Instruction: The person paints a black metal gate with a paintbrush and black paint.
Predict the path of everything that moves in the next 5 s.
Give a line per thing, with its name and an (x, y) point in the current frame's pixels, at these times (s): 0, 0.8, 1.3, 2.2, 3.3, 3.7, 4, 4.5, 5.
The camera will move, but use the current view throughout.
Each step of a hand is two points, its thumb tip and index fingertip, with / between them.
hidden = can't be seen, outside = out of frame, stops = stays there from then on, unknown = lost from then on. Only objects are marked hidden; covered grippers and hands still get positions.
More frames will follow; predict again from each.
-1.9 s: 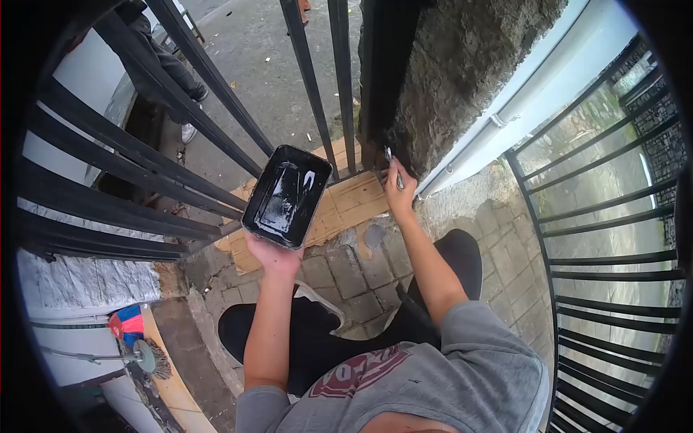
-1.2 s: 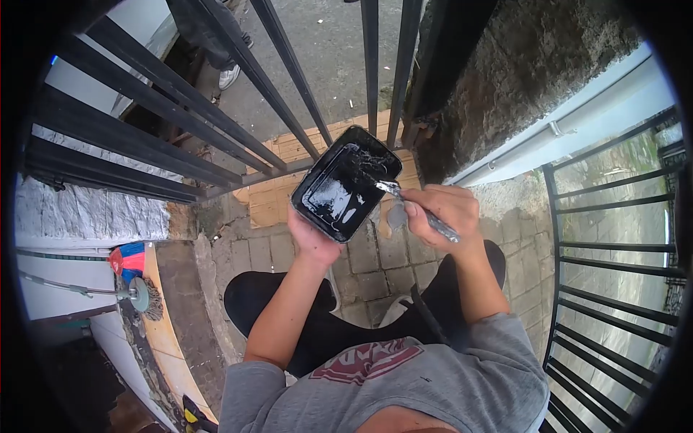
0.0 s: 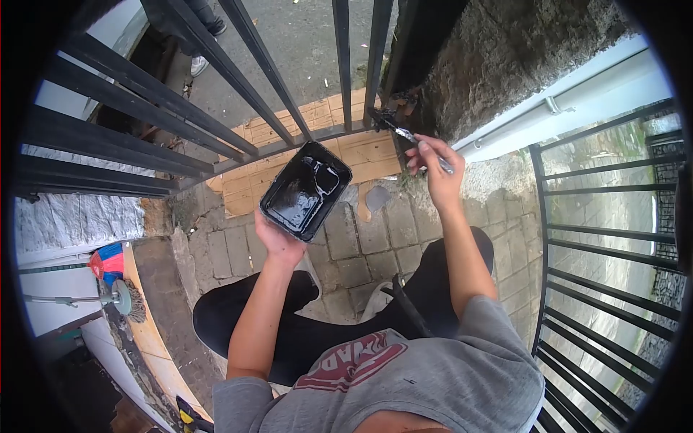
black plastic paint tray: (306, 191) (312, 180) (318, 175) (289, 197) (318, 162) (324, 160) (319, 161) (315, 162) (312, 162)
paint-stained paintbrush: (413, 139) (404, 134) (410, 121) (396, 130) (394, 142) (402, 136) (399, 123) (395, 140) (406, 125)
left hand: (263, 199)/(289, 179) (268, 185)/(296, 167) (268, 180)/(298, 161) (236, 206)/(268, 185) (288, 145)/(316, 147) (294, 143)/(322, 144) (287, 144)/(314, 143) (283, 145)/(312, 145) (282, 146)/(310, 148)
right hand: (424, 143)/(415, 139) (402, 143)/(406, 130) (409, 140)/(413, 126) (396, 133)/(397, 129) (403, 151)/(402, 142) (402, 148)/(406, 146) (402, 132)/(405, 128) (397, 152)/(403, 146) (408, 136)/(414, 138)

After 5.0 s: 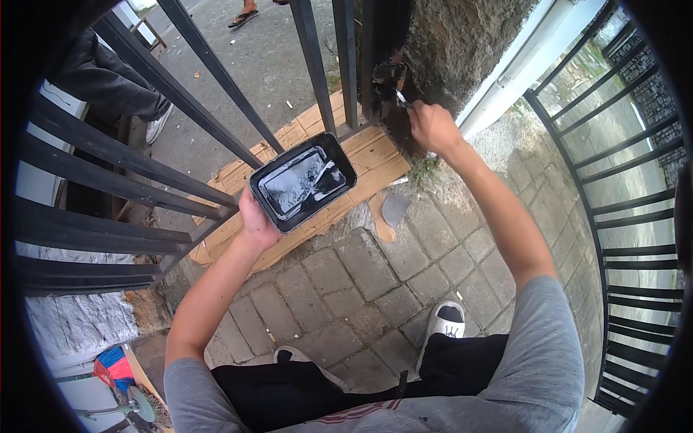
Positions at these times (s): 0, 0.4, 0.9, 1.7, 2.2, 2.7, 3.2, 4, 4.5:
paint-stained paintbrush: (403, 101) (391, 126) (394, 96) (383, 102) (396, 109) (402, 110) (386, 109) stops
right hand: (411, 112)/(418, 114) (397, 143)/(401, 140) (403, 118)/(407, 115) (383, 115)/(385, 110) (407, 120)/(410, 117) (402, 123)/(400, 133) (387, 122)/(391, 128) (389, 124)/(394, 126) (390, 120)/(393, 121)

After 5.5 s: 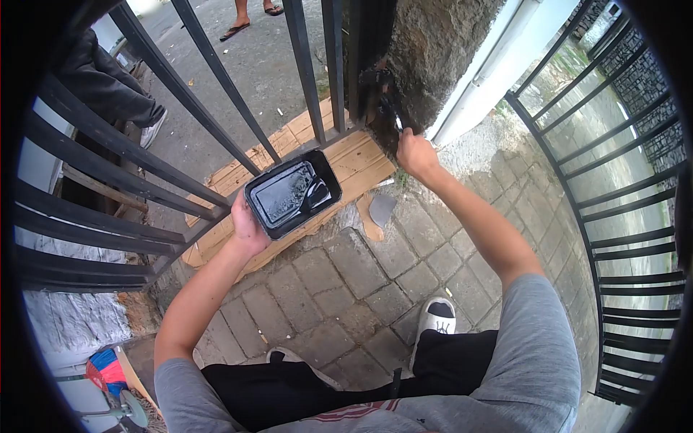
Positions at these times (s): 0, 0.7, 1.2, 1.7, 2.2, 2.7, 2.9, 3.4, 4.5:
paint-stained paintbrush: (397, 122) (396, 118) (403, 106) (392, 120) (396, 107) (393, 106) (394, 107) (394, 116) (301, 204)
right hand: (400, 134)/(407, 138) (396, 131)/(401, 132) (399, 122)/(403, 123) (394, 127)/(400, 131) (396, 124)/(405, 127) (395, 121)/(402, 125) (397, 121)/(404, 125) (396, 128)/(401, 133) (311, 211)/(308, 199)

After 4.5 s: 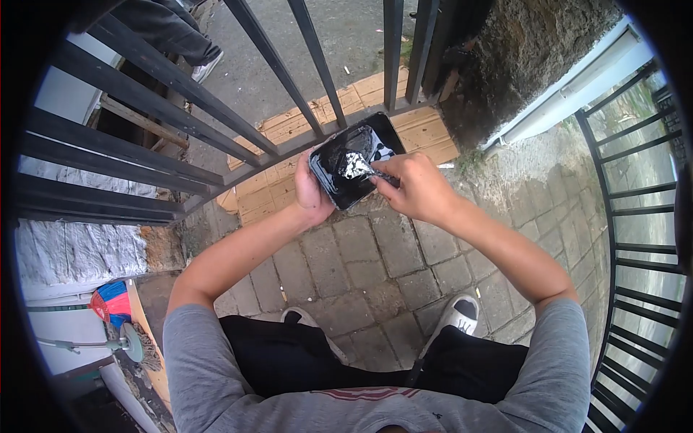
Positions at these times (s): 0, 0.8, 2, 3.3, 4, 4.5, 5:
paint-stained paintbrush: (366, 170) (452, 112) (444, 111) (444, 109) (433, 126) (433, 118) (426, 119)
right hand: (377, 180)/(375, 166) (456, 118)/(465, 121) (441, 128)/(447, 123) (442, 133)/(446, 123) (430, 134)/(430, 134) (439, 123)/(442, 118) (430, 127)/(424, 130)

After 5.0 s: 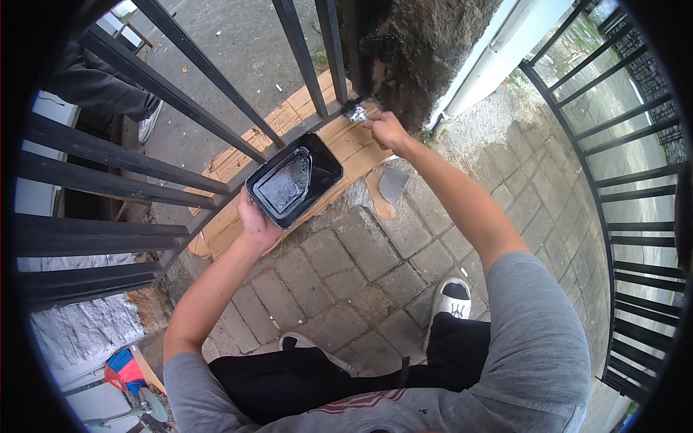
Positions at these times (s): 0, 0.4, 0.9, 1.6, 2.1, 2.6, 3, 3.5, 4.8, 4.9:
black plastic paint tray: (293, 180) (286, 183) (280, 176) (226, 190) (257, 200) (269, 183) stops
paint-stained paintbrush: (361, 116) (371, 111) (351, 121) (344, 135) (384, 112) (367, 87) (369, 95) (362, 88) (359, 99) (352, 93)
left hand: (248, 176)/(282, 163) (241, 179)/(277, 165) (233, 176)/(270, 161) (179, 211)/(214, 187) (216, 222)/(246, 197) (225, 200)/(258, 175) (214, 206)/(250, 179) (217, 202)/(251, 178) (221, 195)/(255, 172) (220, 197)/(254, 174)
right hand: (367, 123)/(362, 128) (375, 119)/(371, 119) (360, 126)/(355, 131) (349, 141)/(345, 137) (390, 121)/(389, 115) (364, 83)/(368, 82) (366, 89)/(370, 89) (363, 88)/(362, 92) (364, 113)/(366, 105) (355, 110)/(362, 106)

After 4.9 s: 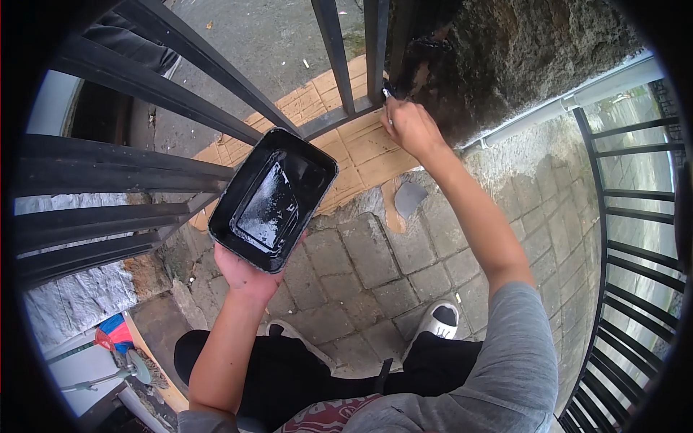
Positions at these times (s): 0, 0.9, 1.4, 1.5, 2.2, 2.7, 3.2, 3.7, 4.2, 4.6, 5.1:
black plastic paint tray: (273, 200) (290, 212) (305, 211) (303, 214) (318, 227) (329, 230) (337, 235) (326, 235) (328, 242) (325, 237) (319, 236)
paint-stained paintbrush: (388, 97) (403, 115) (430, 173) (390, 217) (340, 272) (386, 267) (481, 94) (488, 63) (442, 114) (419, 115) (416, 113)
left hand: (220, 213)/(260, 188) (235, 227)/(277, 201) (243, 224)/(284, 194) (250, 224)/(294, 196) (255, 228)/(291, 197) (276, 230)/(323, 205) (273, 239)/(321, 211) (260, 243)/(308, 214) (265, 248)/(312, 221) (261, 243)/(309, 215) (252, 244)/(299, 216)
right hand: (387, 118)/(395, 114) (408, 124)/(409, 115) (446, 187)/(439, 166) (406, 224)/(396, 204) (357, 280)/(342, 272) (384, 249)/(382, 262) (493, 99)/(461, 97) (485, 60)/(485, 51) (437, 113)/(441, 106) (414, 117)/(425, 100) (412, 116)/(423, 101)

